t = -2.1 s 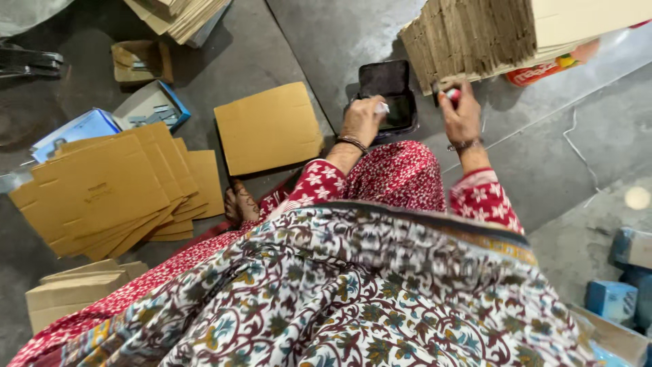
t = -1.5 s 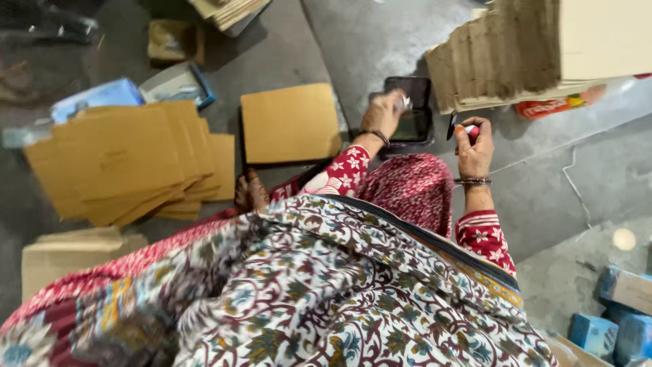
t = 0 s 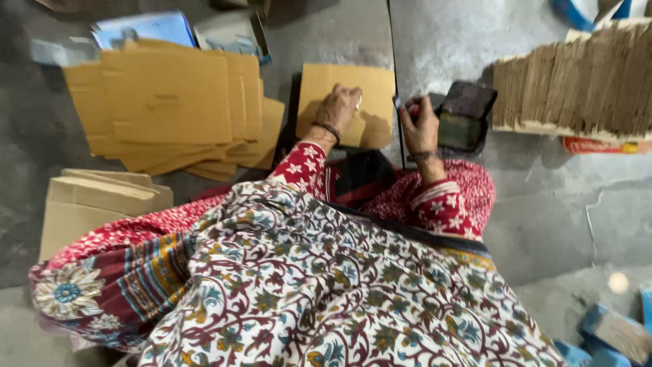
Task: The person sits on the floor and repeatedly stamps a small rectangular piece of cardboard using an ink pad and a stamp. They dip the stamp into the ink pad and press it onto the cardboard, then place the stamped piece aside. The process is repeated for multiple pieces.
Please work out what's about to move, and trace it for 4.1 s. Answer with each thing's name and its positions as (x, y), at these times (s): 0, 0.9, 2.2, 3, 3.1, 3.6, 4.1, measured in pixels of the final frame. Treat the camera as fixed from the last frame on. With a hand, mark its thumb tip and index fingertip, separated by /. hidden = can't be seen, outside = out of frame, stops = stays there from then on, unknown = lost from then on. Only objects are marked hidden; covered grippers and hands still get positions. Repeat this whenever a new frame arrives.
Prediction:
white-handled number stamp: (357, 102) (323, 107) (318, 91) (336, 74) (325, 87) (328, 110) (221, 92)
red-handled rubber stamp: (407, 107) (407, 104) (342, 107) (410, 103) (402, 104) (404, 100) (324, 65)
flat brown cardboard piece: (346, 105) (353, 102) (123, 114) stops
flat brown cardboard piece: hidden hidden (352, 98) (352, 98) (352, 98) (357, 99) (227, 74)
left hand: (356, 97)/(359, 97) (315, 96)/(307, 93) (320, 96)/(307, 82) (336, 69)/(327, 58) (317, 77)/(308, 73) (325, 98)/(315, 94) (217, 87)/(197, 89)
right hand: (401, 108)/(411, 104) (406, 100)/(412, 98) (352, 110)/(352, 102) (400, 98)/(410, 92) (394, 97)/(403, 91) (398, 95)/(405, 90) (318, 70)/(325, 59)

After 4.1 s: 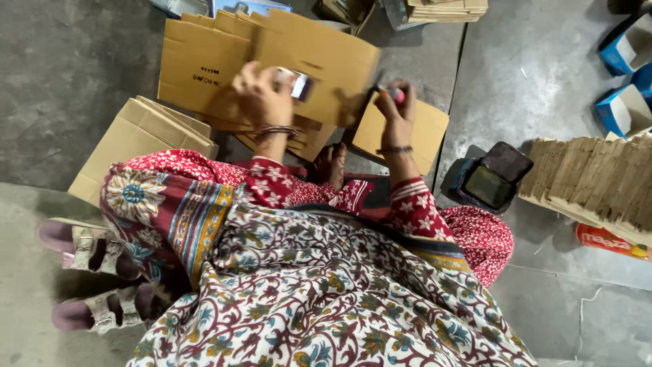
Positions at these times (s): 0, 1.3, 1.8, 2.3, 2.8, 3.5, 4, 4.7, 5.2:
white-handled number stamp: (295, 85) (407, 131) (377, 127) (380, 133) (337, 93) (408, 119) (404, 111) (383, 134) (291, 78)
red-handled rubber stamp: (391, 93) (449, 153) (440, 147) (455, 144) (398, 127) (452, 139) (449, 150) (449, 147) (392, 87)
flat brown cardboard piece: (314, 69) (221, 56) stops
flat brown cardboard piece: (407, 131) (407, 131) (407, 131) (412, 121) (276, 65) stops
flat brown cardboard piece: hidden hidden hidden hidden (404, 129) (404, 129) (404, 129) (408, 130) (318, 72)
left hand: (294, 79)/(277, 74) (405, 137)/(409, 128) (377, 108)/(372, 104) (381, 120)/(371, 115) (338, 88)/(324, 82) (411, 119)/(414, 108) (408, 103)/(402, 90) (390, 119)/(381, 117) (287, 70)/(273, 66)
right hand: (385, 95)/(394, 89) (445, 154)/(454, 154) (436, 137)/(445, 135) (455, 138)/(462, 138) (402, 126)/(407, 121) (445, 137)/(454, 136) (444, 143)/(453, 141) (447, 138)/(455, 138) (388, 87)/(395, 83)

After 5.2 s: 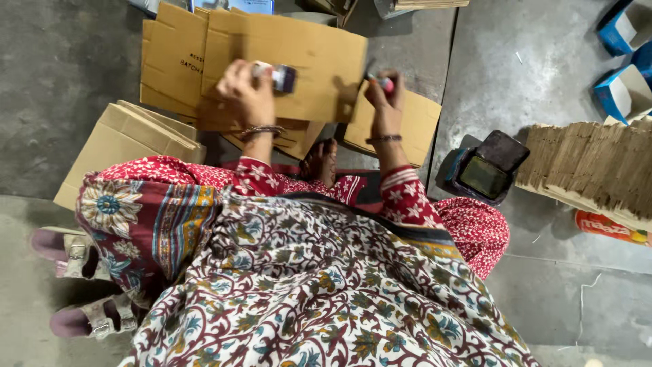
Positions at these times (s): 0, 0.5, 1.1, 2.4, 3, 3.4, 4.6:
white-handled number stamp: (276, 77) (359, 111) (399, 115) (368, 129) (316, 93) (353, 110) (366, 130)
red-handled rubber stamp: (380, 82) (384, 129) (434, 129) (445, 136) (384, 113) (378, 131) (429, 135)
flat brown cardboard piece: (304, 69) (194, 77) stops
flat brown cardboard piece: (402, 122) (402, 122) (402, 122) (404, 118) (258, 65) stops
left hand: (271, 70)/(256, 66) (362, 111)/(354, 99) (398, 120)/(402, 106) (373, 114)/(363, 108) (315, 85)/(299, 77) (356, 112)/(350, 96) (370, 115)/(361, 110)
right hand: (376, 81)/(383, 78) (391, 130)/(394, 124) (433, 132)/(441, 129) (444, 128)/(451, 128) (388, 114)/(393, 108) (383, 140)/(386, 128) (424, 125)/(434, 123)

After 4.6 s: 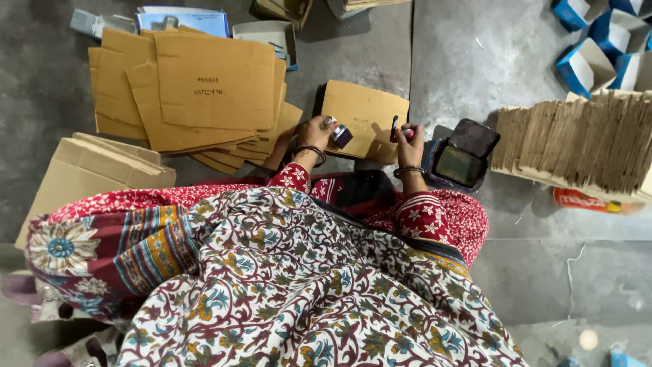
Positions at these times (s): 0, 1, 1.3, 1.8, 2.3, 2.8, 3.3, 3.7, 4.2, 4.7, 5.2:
white-handled number stamp: (338, 133) (341, 129) (347, 130) (228, 84) (323, 114) (369, 108) (364, 102) (343, 131) (346, 132) (223, 81) (321, 113)
red-handled rubber stamp: (401, 131) (410, 130) (420, 131) (346, 87) (359, 130) (402, 122) (417, 134) (407, 132) (414, 132) (336, 90) (357, 132)
flat brown cardboard piece: (365, 121) (368, 120) (380, 118) (243, 76) (210, 87) (210, 87) (210, 87) (210, 87) (210, 87) hidden hidden
flat brown cardboard piece: hidden hidden hidden (367, 121) (367, 121) (367, 121) (367, 121) (369, 122) (373, 122) (224, 80) (196, 82)
left hand: (341, 117)/(331, 114) (348, 111)/(338, 110) (353, 114)/(342, 110) (226, 78)/(210, 77) (328, 117)/(318, 106) (372, 112)/(372, 97) (368, 96)/(368, 87) (347, 117)/(340, 111) (349, 119)/(342, 111) (230, 80)/(212, 73) (326, 118)/(319, 106)
right hand: (395, 121)/(404, 118) (403, 121)/(411, 118) (417, 123)/(423, 123) (341, 92)/(347, 86) (362, 132)/(365, 124) (401, 125)/(409, 120) (410, 127)/(420, 125) (400, 123)/(409, 120) (409, 126)/(417, 124) (332, 94)/(339, 86) (365, 137)/(367, 127)

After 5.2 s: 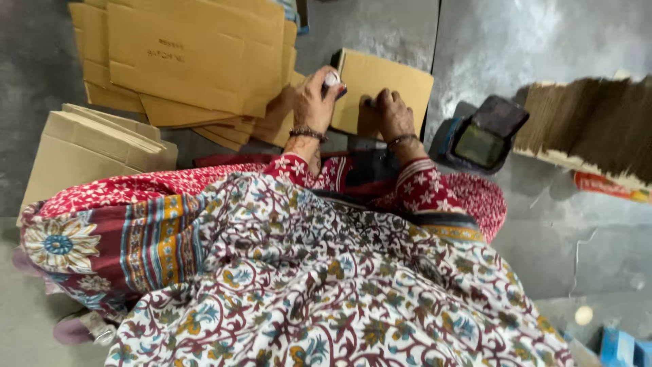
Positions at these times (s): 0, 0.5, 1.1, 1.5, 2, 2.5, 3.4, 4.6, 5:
white-handled number stamp: (333, 83) (389, 85) (361, 98) (359, 99) (191, 44) (357, 110) (380, 66) (303, 116) (327, 108)
red-handled rubber stamp: (371, 103) (434, 99) (426, 105) (431, 107) (321, 50) (434, 95) (496, 92) (442, 107) (422, 108)
flat brown cardboard piece: (382, 97) (382, 97) (382, 97) (389, 99) (201, 33) (99, 48) stops
flat brown cardboard piece: hidden hidden hidden hidden (385, 95) (381, 92) (439, 60) (375, 92) (378, 94)
left hand: (339, 88)/(331, 74) (386, 87)/(395, 70) (360, 80)/(354, 74) (362, 84)/(354, 77) (181, 46)/(168, 34) (364, 97)/(356, 88) (359, 50)/(363, 45) (313, 94)/(306, 95) (336, 87)/(327, 86)
right hand: (379, 109)/(382, 98) (433, 102)/(442, 96) (419, 96)/(429, 93) (426, 99)/(435, 96) (320, 59)/(329, 46) (430, 87)/(441, 81) (507, 97)/(500, 94) (449, 114)/(452, 111) (425, 109)/(431, 104)

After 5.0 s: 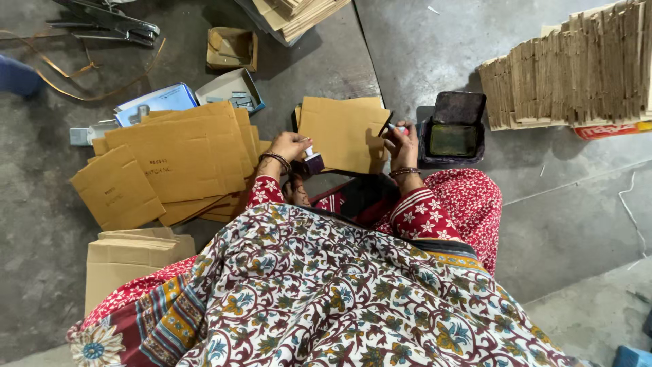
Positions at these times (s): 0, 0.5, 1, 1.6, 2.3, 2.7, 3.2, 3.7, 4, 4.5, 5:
white-handled number stamp: (312, 159) (307, 160) (360, 135) (446, 136) (392, 105) (301, 130) (312, 119) (348, 131) (313, 112) (322, 139) (207, 154)
red-handled rubber stamp: (393, 127) (416, 110) (443, 139) (505, 147) (471, 141) (341, 138) (338, 140) (393, 127) (400, 122) (390, 119) (304, 107)
flat brown cardboard piece: (343, 135) (340, 132) (340, 132) (340, 132) (340, 132) (340, 132) (340, 132) (340, 132) (340, 132) (342, 131) (219, 137)
left hand: (311, 140)/(305, 141) (306, 143)/(300, 142) (364, 134)/(356, 122) (441, 140)/(447, 133) (392, 109)/(387, 94) (303, 134)/(294, 121) (317, 124)/(309, 110) (347, 131)/(351, 125) (308, 111)/(302, 111) (319, 128)/(309, 127) (199, 149)/(177, 151)
right hand: (396, 127)/(400, 121) (411, 108)/(418, 105) (449, 144)/(448, 139) (498, 148)/(506, 142) (462, 138)/(471, 135) (351, 137)/(350, 132) (347, 137)/(345, 132) (393, 131)/(399, 125) (390, 118)/(396, 113) (384, 115)/(391, 110) (297, 111)/(300, 103)

